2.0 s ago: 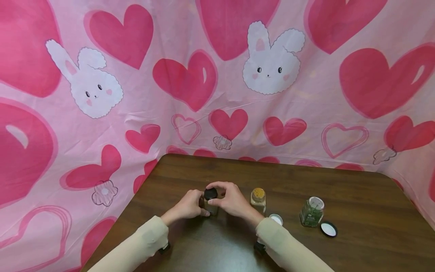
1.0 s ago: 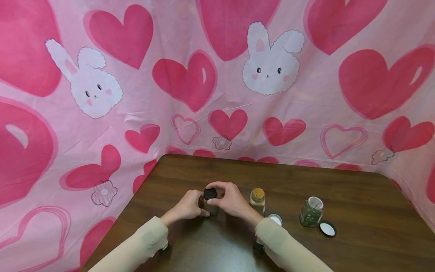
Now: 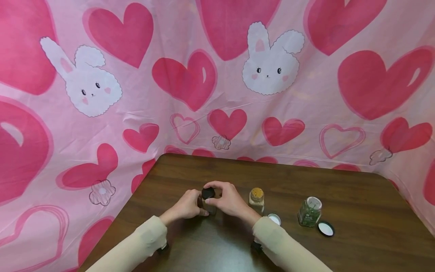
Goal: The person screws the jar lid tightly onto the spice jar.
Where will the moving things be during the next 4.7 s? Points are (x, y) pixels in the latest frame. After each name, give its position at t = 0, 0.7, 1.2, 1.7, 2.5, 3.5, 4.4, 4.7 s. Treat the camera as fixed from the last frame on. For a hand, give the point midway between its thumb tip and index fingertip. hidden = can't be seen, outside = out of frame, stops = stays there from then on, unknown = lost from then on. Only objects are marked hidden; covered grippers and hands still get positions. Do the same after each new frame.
left hand: (207, 212) (207, 212) (205, 211) (207, 211) (198, 212) (214, 226) (232, 223) (239, 218)
right hand: (204, 196) (206, 198) (208, 203) (214, 210) (233, 231) (258, 230) (269, 225) (273, 224)

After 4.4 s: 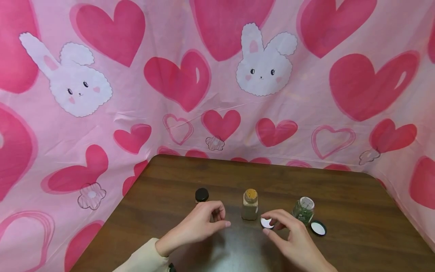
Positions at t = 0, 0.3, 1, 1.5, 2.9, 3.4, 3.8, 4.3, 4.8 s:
left hand: (226, 225) (234, 219) (240, 212) (243, 210) (245, 213) stops
right hand: (263, 227) (268, 225) (272, 222) (271, 221) (266, 223) (264, 225) stops

